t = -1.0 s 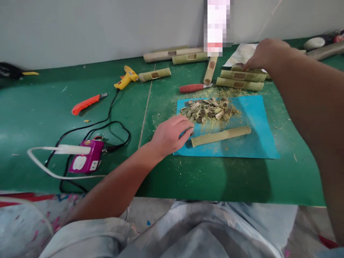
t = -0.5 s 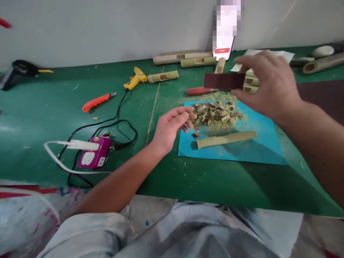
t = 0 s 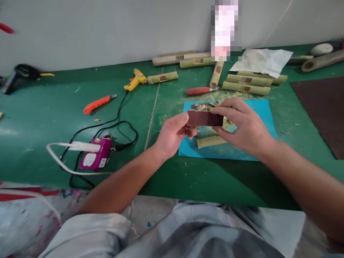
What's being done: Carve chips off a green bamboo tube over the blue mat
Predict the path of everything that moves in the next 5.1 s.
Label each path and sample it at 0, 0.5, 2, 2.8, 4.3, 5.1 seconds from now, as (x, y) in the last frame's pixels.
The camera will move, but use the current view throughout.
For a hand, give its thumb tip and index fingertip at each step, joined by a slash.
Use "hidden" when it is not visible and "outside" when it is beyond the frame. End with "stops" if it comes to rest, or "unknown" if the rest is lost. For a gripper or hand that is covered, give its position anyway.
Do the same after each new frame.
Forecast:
dark brown sandpaper strip: (205, 119) (205, 129) (209, 139) (209, 142) (204, 144) (200, 131)
left hand: (189, 113)/(195, 125) (205, 131)/(197, 129) (208, 136)/(200, 130) (205, 137)/(201, 137) (197, 131)/(187, 147) (192, 122)/(192, 124)
right hand: (216, 126)/(208, 113) (207, 138)/(205, 124) (204, 131)/(206, 128) (204, 133)/(208, 134) (202, 139)/(210, 145) (205, 136)/(211, 141)

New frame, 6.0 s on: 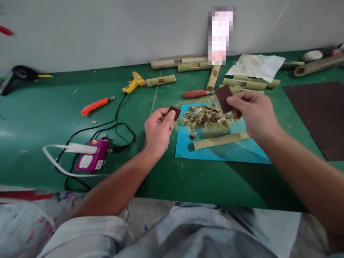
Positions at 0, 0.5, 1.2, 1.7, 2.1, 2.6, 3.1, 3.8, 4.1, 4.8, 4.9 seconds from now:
green bamboo tube: (223, 140) (223, 140) (223, 140) (223, 140) (214, 142) (212, 144) (213, 145) (220, 142) stops
dark brown sandpaper strip: (175, 113) (184, 119) (201, 133) (203, 134) (193, 139) (193, 145) (194, 143) (201, 142) (205, 141) stops
small dark brown sandpaper square: (224, 98) (254, 72) stops
left hand: (175, 111)/(174, 113) (186, 120)/(185, 119) (198, 134)/(195, 135) (201, 136)/(199, 135) (196, 140)/(199, 139) (199, 148)/(200, 146) (198, 147)/(199, 142) (201, 140)/(200, 132) (204, 144)/(204, 136) (202, 143)/(203, 145) (202, 144)/(203, 145)

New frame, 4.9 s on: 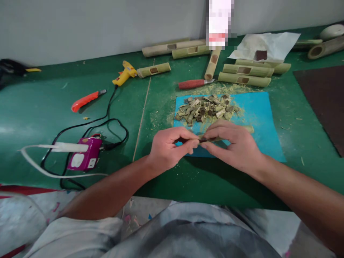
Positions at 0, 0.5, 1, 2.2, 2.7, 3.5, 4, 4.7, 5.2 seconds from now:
green bamboo tube: (220, 139) (220, 139) (211, 138) (213, 139) (211, 140) (212, 138) stops
dark brown sandpaper strip: (201, 140) (201, 140) (191, 136) (195, 140) (188, 142) hidden hidden hidden hidden
left hand: (197, 141)/(198, 143) (198, 142)/(201, 141) (188, 136)/(195, 136) (190, 141)/(195, 143) (190, 140)/(194, 142) (191, 145)/(195, 143) (191, 145)/(195, 143) (192, 145)/(191, 144) (193, 145)/(191, 146)
right hand: (204, 143)/(204, 143) (204, 143)/(203, 145) (210, 142)/(206, 137) stops

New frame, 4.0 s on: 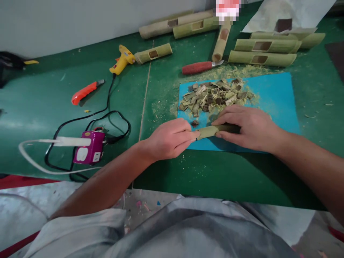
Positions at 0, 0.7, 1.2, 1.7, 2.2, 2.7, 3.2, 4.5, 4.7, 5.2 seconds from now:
left hand: (198, 137)/(202, 135) (199, 137)/(199, 136) (200, 137)/(198, 137) (198, 136)/(199, 134) (196, 134)/(200, 133) (197, 131)/(202, 131) (196, 131)/(199, 131) (199, 136)/(198, 134) (201, 136)/(200, 133) (196, 129)/(200, 123)
right hand: (218, 132)/(214, 127) (219, 132)/(215, 128) (218, 132)/(215, 129) (218, 132)/(216, 127) (218, 131)/(215, 127) (217, 131)/(215, 126) (218, 131)/(217, 125) (218, 129)/(215, 126) (220, 130)/(214, 124) (234, 131)/(231, 126)

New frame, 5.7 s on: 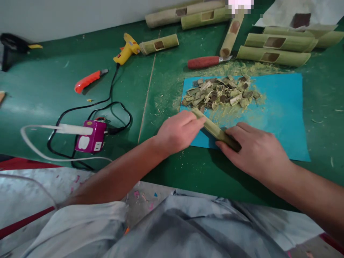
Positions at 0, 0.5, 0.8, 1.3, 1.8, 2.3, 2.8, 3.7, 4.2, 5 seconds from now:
left hand: (201, 125)/(204, 120) (200, 120)/(202, 116) (200, 120)/(203, 116) (201, 121)/(203, 116) (198, 121)/(201, 115) (200, 123)/(201, 118) (193, 115)/(197, 110) (198, 118)/(198, 116) (200, 118)/(201, 115) (202, 123)/(202, 119)
right hand: (221, 141)/(229, 142) (219, 139)/(226, 141) (218, 139)/(226, 141) (218, 138)/(225, 141) (218, 139)/(227, 140) (217, 138)/(226, 140) (220, 139)/(225, 136) (218, 140)/(225, 139) stops

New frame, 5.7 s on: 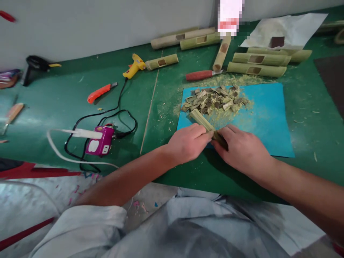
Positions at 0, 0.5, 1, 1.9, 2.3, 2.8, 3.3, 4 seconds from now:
left hand: (206, 132)/(206, 129) (203, 128)/(202, 126) (200, 126)/(201, 123) (203, 130)/(202, 128) (202, 127)/(202, 123) (202, 126)/(202, 122) (197, 122)/(199, 119) (194, 116)/(196, 111)

